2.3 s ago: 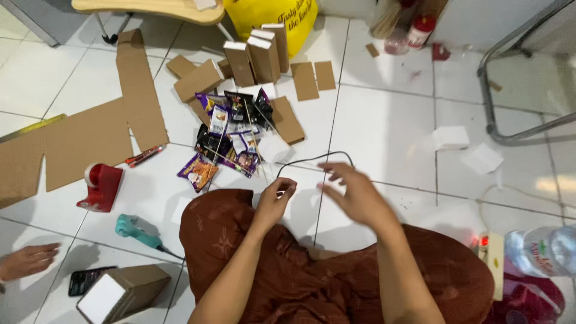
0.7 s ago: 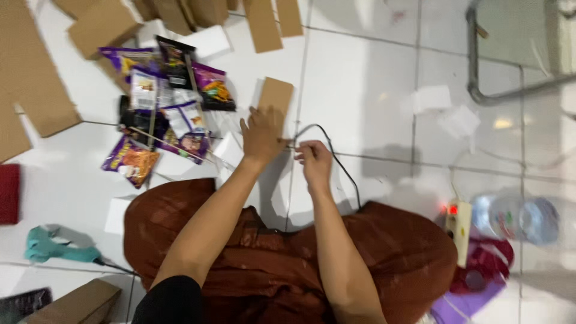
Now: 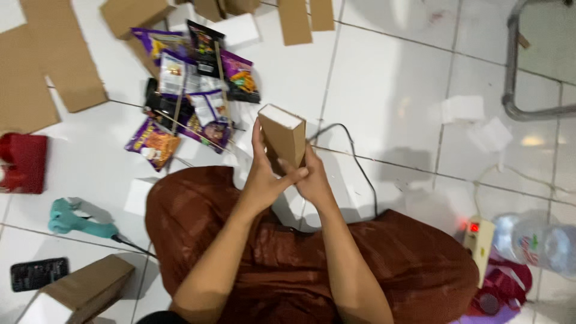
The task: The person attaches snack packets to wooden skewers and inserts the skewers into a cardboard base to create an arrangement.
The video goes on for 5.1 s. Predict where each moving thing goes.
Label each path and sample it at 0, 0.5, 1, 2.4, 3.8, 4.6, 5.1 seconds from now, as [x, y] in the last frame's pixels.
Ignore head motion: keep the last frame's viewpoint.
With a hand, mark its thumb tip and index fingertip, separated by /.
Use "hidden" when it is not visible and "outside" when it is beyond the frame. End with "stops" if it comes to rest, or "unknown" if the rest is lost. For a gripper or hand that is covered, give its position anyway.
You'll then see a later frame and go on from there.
cardboard box base with white foam core: [283, 140] [177, 134] [254, 149] [337, 199] [340, 213] [319, 192] [318, 191]
purple and black Twistko packet on a skewer: [239, 76] [239, 76] [342, 61] [481, 121] [462, 136] [421, 92] [398, 91]
left hand: [312, 176]/[256, 119] [208, 120]/[171, 117] [291, 172]/[250, 123] [337, 197]/[334, 179] [340, 198]/[336, 178] [329, 173]/[326, 160] [327, 174]/[323, 161]
right hand: [279, 161]/[289, 136] [252, 124]/[257, 119] [352, 138]/[345, 139] [382, 164]/[370, 162] [381, 161]/[370, 158] [357, 138]/[346, 139] [348, 141]/[339, 142]

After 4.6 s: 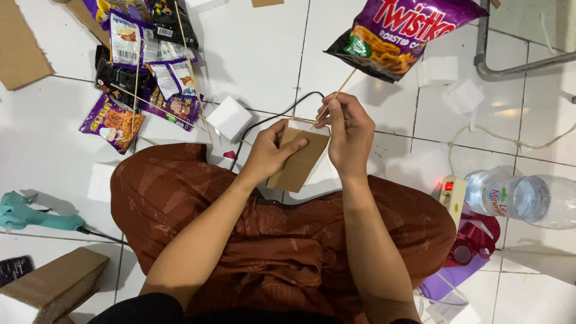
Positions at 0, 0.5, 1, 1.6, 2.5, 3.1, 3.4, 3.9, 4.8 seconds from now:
cardboard box base with white foam core: [298, 157] [296, 157] [290, 161] [296, 165] [292, 163] [289, 160] stops
purple and black Twistko packet on a skewer: [400, 34] [375, 37] [329, 42] [361, 63] [341, 77] [324, 84] [322, 87] [311, 94] [319, 87]
left hand: [308, 141]/[304, 128] [306, 142]/[301, 129] [299, 130]/[295, 126] [310, 145]/[304, 138] [308, 141]/[303, 133] [303, 135]/[297, 127] [303, 133]/[298, 125] [299, 129]/[294, 126] [306, 128]/[299, 127]
right hand: [335, 100]/[323, 102] [326, 103]/[316, 105] [306, 117]/[302, 115] [365, 66]/[365, 59] [340, 77]/[343, 71] [323, 84]/[325, 76] [320, 86]/[323, 80] [308, 94]/[312, 89] [316, 85]/[319, 80]

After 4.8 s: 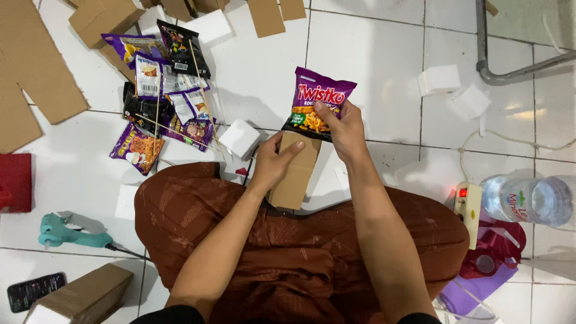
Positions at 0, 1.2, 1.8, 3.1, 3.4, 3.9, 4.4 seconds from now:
cardboard box base with white foam core: [294, 171] [291, 153] [291, 159] stops
purple and black Twistko packet on a skewer: [319, 103] [289, 89] [291, 97] stops
purple and black Twistko packet on a skewer: [184, 50] [184, 50] [288, 31] [284, 65] [288, 76] [271, 87] [271, 86]
left hand: [308, 142]/[301, 141] [225, 132]/[215, 124] [293, 142]/[292, 133] [294, 144]/[293, 136] [295, 149]/[295, 141] [290, 129]/[289, 126] [289, 127]/[291, 126]
right hand: [314, 102]/[317, 97] [293, 138]/[298, 132] [304, 121]/[299, 114] [298, 132]/[296, 125] [298, 133]/[295, 130] [297, 137]/[297, 142] [295, 130]/[298, 135]

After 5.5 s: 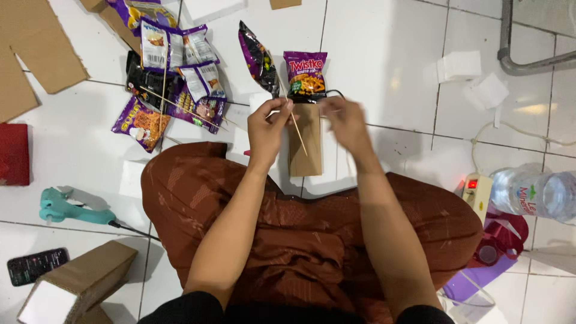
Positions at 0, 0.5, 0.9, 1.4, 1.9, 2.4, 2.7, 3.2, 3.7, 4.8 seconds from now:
cardboard box base with white foam core: [305, 140] [306, 139] [307, 134] [315, 145] [323, 141] [319, 140] [319, 138] [313, 140] [322, 156] [315, 149]
purple and black Twistko packet on a skewer: [306, 76] [306, 77] [308, 71] [312, 71] [334, 73] [329, 73] [324, 73] [309, 70] [346, 84] [326, 71]
purple and black Twistko packet on a skewer: [258, 59] [345, 30] [371, 36] [351, 23] [408, 25] [390, 24] [398, 25] [376, 29] [421, 66] [373, 87]
left hand: [289, 103]/[290, 101] [327, 130]/[300, 113] [321, 142]/[301, 109] [320, 135]/[314, 117] [328, 143]/[322, 120] [331, 137]/[320, 118] [330, 133]/[316, 117] [326, 129]/[312, 119] [335, 143]/[329, 130] [330, 139]/[317, 126]
right hand: [322, 107]/[318, 103] [344, 100]/[339, 102] [356, 98]/[352, 103] [347, 92]/[346, 94] [371, 82]/[368, 87] [361, 85]/[358, 91] [360, 87]/[354, 95] [340, 98]/[340, 104] [449, 70]/[451, 66] [383, 83]/[373, 75]

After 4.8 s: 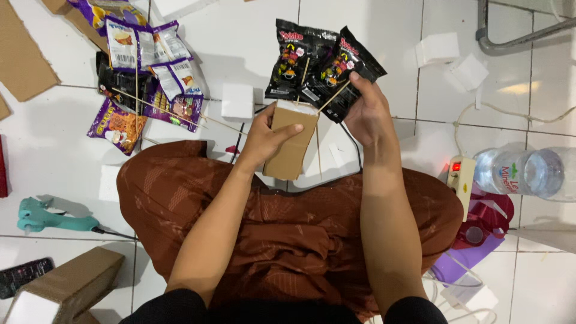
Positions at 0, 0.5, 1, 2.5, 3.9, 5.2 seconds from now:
cardboard box base with white foam core: [291, 140] [292, 138] [290, 120] [293, 133] [290, 130] [286, 132]
purple and black Twistko packet on a skewer: [297, 60] [290, 58] [271, 44] [265, 59] stops
purple and black Twistko packet on a skewer: [345, 74] [334, 66] [311, 40] [313, 48] [311, 48] [299, 50]
purple and black Twistko packet on a skewer: [121, 83] [121, 83] [121, 83] outside [181, 10] [210, 34]
left hand: [305, 129]/[293, 117] [307, 123]/[293, 113] [267, 116]/[246, 101] [243, 82]/[235, 65] [261, 91]/[252, 80] [254, 80]/[253, 80]
right hand: [354, 69]/[345, 62] [356, 67]/[349, 65] [291, 110]/[296, 98] [293, 130]/[295, 109] [294, 124]/[296, 105] [283, 124]/[288, 107]

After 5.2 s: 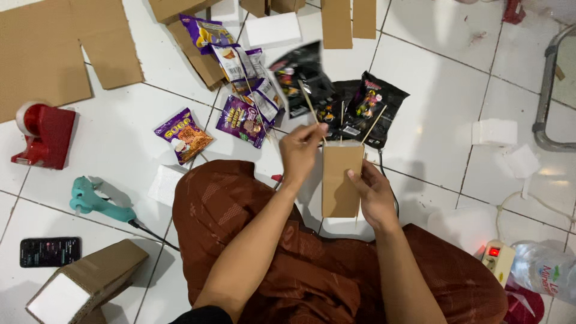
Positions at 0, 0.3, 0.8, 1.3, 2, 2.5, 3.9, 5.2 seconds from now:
cardboard box base with white foam core: [342, 179] [345, 176] [347, 182] [351, 179] [353, 180] [351, 176] [342, 185] [346, 199]
purple and black Twistko packet on a skewer: [340, 110] [347, 105] [332, 113] [340, 109] [340, 109] [347, 102] [347, 116] [373, 130]
purple and black Twistko packet on a skewer: [376, 109] [382, 105] [369, 109] [376, 105] [377, 108] [381, 102] [388, 112] [423, 141]
purple and black Twistko packet on a skewer: [301, 78] [313, 84] [293, 96] [309, 102] [314, 114] [315, 108] [304, 109] [331, 115]
left hand: [327, 126]/[325, 124] [332, 129]/[331, 130] [300, 103]/[287, 101] [317, 112]/[303, 109] [325, 120]/[309, 118] [334, 118]/[323, 114] [318, 118]/[316, 111] [358, 154]/[350, 159]
right hand: [343, 171]/[349, 155] [347, 168]/[352, 153] [348, 175]/[354, 159] [353, 172]/[359, 155] [356, 173]/[361, 156] [354, 167]/[360, 154] [335, 174]/[348, 162] [420, 145]/[418, 130]

